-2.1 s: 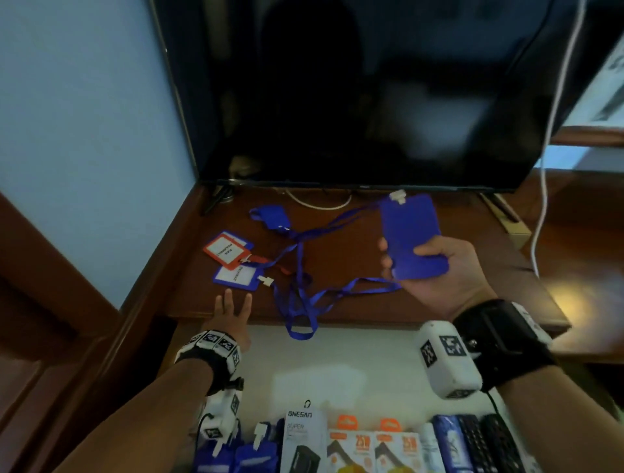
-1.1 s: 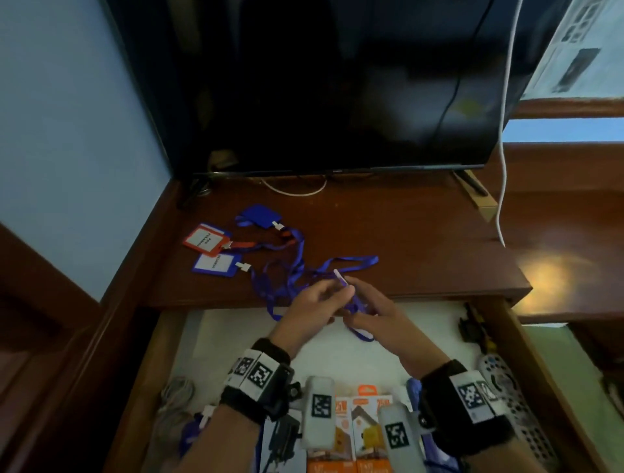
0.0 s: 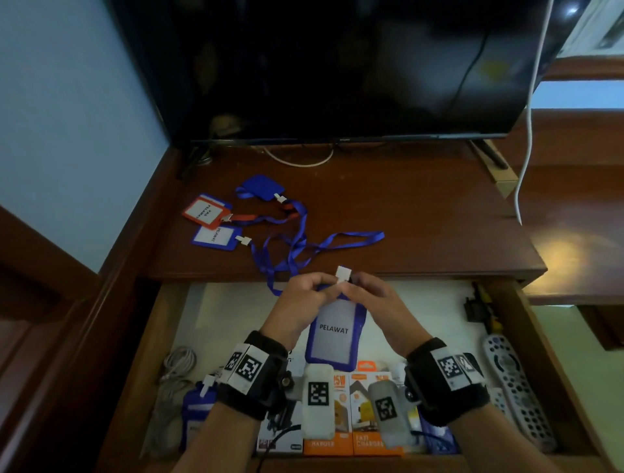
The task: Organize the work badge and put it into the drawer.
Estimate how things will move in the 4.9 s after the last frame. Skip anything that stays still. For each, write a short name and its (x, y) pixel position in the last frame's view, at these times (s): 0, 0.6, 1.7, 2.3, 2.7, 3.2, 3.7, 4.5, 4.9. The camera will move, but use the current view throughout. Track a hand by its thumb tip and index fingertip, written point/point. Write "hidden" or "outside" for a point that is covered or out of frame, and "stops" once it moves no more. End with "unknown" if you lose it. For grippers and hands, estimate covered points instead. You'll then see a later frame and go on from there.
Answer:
blue PELAWAT badge with lanyard: (335, 332) (337, 308) (350, 313) (345, 295) (329, 276) (325, 278) (351, 338) (361, 269) (341, 262)
left hand: (341, 282)/(344, 282) (319, 274)/(321, 280) (331, 304)/(328, 306) (327, 305)/(326, 300) (308, 291)/(310, 290) (313, 293)/(307, 297) (330, 335)/(332, 331) (337, 278)/(341, 270) (323, 272)/(324, 274)
right hand: (337, 281)/(341, 292) (338, 297)/(335, 306) (354, 299)/(355, 302) (357, 292)/(355, 296) (368, 285)/(379, 303) (340, 313)/(332, 323) (361, 302)/(363, 308) (352, 294)/(360, 300) (333, 295)/(339, 318)

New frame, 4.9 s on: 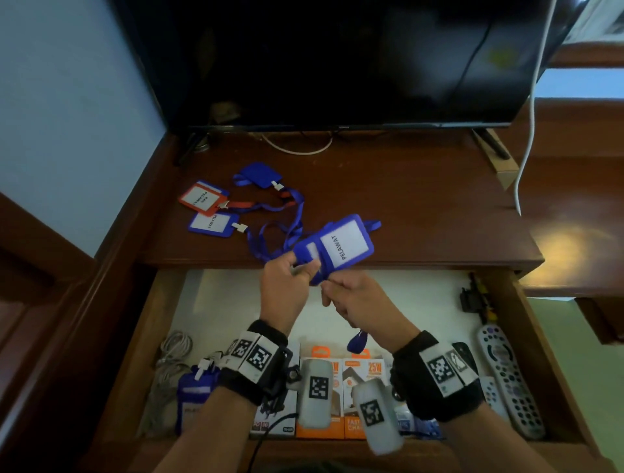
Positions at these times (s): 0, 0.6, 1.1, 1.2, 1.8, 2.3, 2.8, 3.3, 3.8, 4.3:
blue PELAWAT badge with lanyard: (333, 249) (350, 333) (357, 329) (356, 313) (325, 244) (246, 270) (186, 381) (185, 404) stops
blue PELAWAT badge with lanyard: (213, 223) (213, 223) (213, 223) (213, 223) (213, 223) (213, 223) (213, 223) (213, 223) (210, 230) (239, 260)
left hand: (316, 259)/(317, 260) (329, 325)/(324, 328) (330, 319)/(338, 313) (329, 308)/(339, 299) (304, 263)/(314, 246) (227, 292)/(243, 289) (176, 369)/(160, 373) (195, 376)/(192, 369) (201, 368)/(196, 353) (251, 281)/(252, 240)
right hand: (325, 281)/(330, 303) (341, 305)/(357, 316) (344, 302)/(350, 314) (339, 297)/(349, 307) (316, 265)/(321, 272) (249, 306)/(243, 322) (248, 273)/(244, 276) (241, 245)/(256, 237) (258, 247)/(257, 247) (250, 255)/(244, 258)

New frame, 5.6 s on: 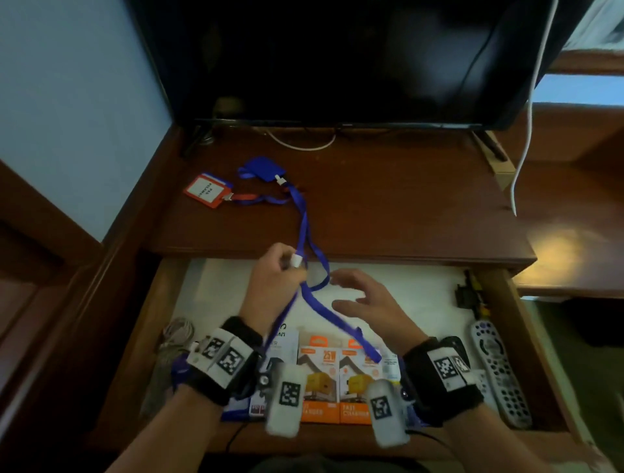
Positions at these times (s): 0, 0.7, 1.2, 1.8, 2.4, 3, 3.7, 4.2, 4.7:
blue PELAWAT badge with lanyard: (284, 310) (318, 334) (351, 330) (349, 317) (342, 326) (331, 322) (328, 315) (308, 271) (310, 278)
left hand: (309, 273)/(304, 264) (356, 305)/(350, 308) (353, 306)/(355, 297) (334, 294)/(335, 288) (328, 320)/(326, 300) (313, 315)/(311, 318) (307, 309)/(311, 313) (288, 278)/(294, 284) (293, 281)/(294, 293)
right hand: (331, 305)/(330, 280) (370, 287)/(370, 286) (359, 277)/(357, 287) (343, 305)/(344, 294) (340, 316)/(343, 323) (325, 309)/(335, 315) (327, 310)/(331, 316) (311, 300)/(308, 312) (301, 287)/(300, 304)

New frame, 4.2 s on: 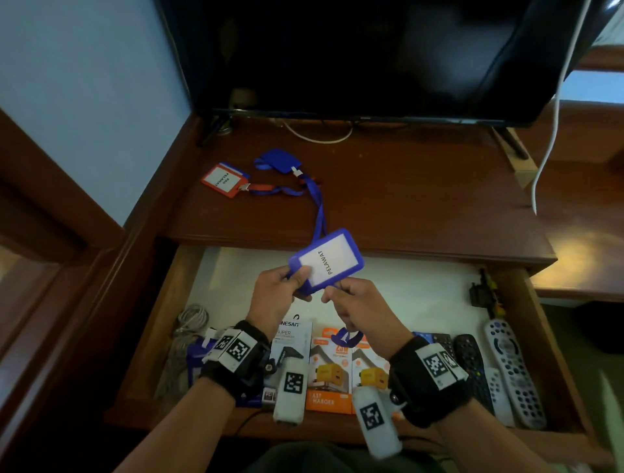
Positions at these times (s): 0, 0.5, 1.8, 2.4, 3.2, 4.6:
blue PELAWAT badge with lanyard: (327, 261) (328, 266) (310, 256) (313, 323) (264, 250) (235, 353)
left hand: (306, 268)/(311, 274) (311, 271)/(311, 283) (286, 261)/(290, 265) (297, 307)/(296, 309) (243, 246)/(255, 240) (255, 342)/(254, 336)
right hand: (329, 290)/(327, 302) (320, 276)/(319, 292) (311, 283)/(317, 303) (319, 283)/(325, 302) (275, 251)/(271, 261) (302, 194)/(320, 189)

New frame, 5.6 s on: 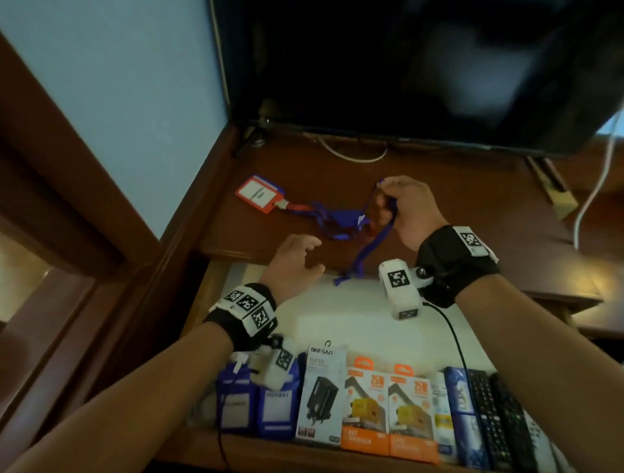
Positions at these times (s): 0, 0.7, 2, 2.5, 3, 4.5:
blue PELAWAT badge with lanyard: (346, 219) (446, 270) (431, 280) (401, 280) (395, 289) (400, 288)
left hand: (320, 266)/(319, 243) (431, 270)/(426, 272) (417, 312)/(413, 311) (416, 298)/(403, 282) (424, 298)/(396, 300) (420, 283)/(403, 240)
right hand: (384, 187)/(381, 188) (515, 196)/(504, 202) (452, 288)/(443, 280) (433, 291)/(418, 285) (425, 280)/(404, 285) (424, 285)/(427, 300)

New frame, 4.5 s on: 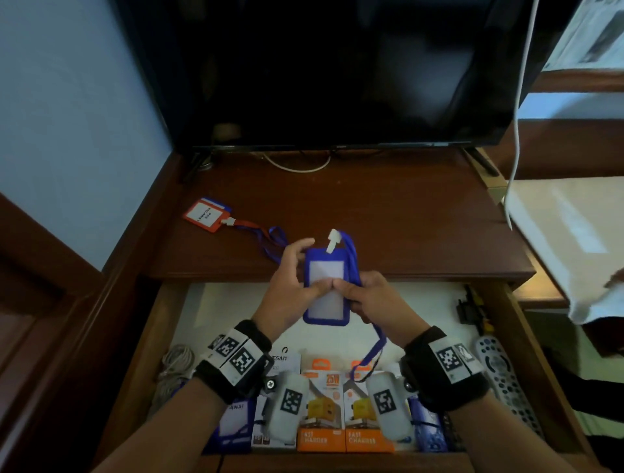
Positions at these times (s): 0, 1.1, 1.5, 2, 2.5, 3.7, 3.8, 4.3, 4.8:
blue PELAWAT badge with lanyard: (327, 286) (324, 318) (329, 285) (328, 299) (319, 276) (350, 297) (341, 289) (327, 299) (337, 371)
left hand: (334, 278)/(315, 240) (308, 311)/(317, 267) (314, 282)/(302, 279) (319, 300)/(318, 308) (311, 283)/(305, 278) (326, 295)/(335, 298) (321, 288)/(328, 289) (311, 297)/(306, 307) (324, 355)/(320, 360)
right hand: (337, 279)/(338, 293) (341, 281)/(341, 307) (330, 289)/(334, 299) (331, 301)/(331, 307) (329, 311)/(332, 326) (349, 312)/(359, 314) (343, 315)/(350, 317) (318, 312)/(321, 332) (330, 325)/(341, 342)

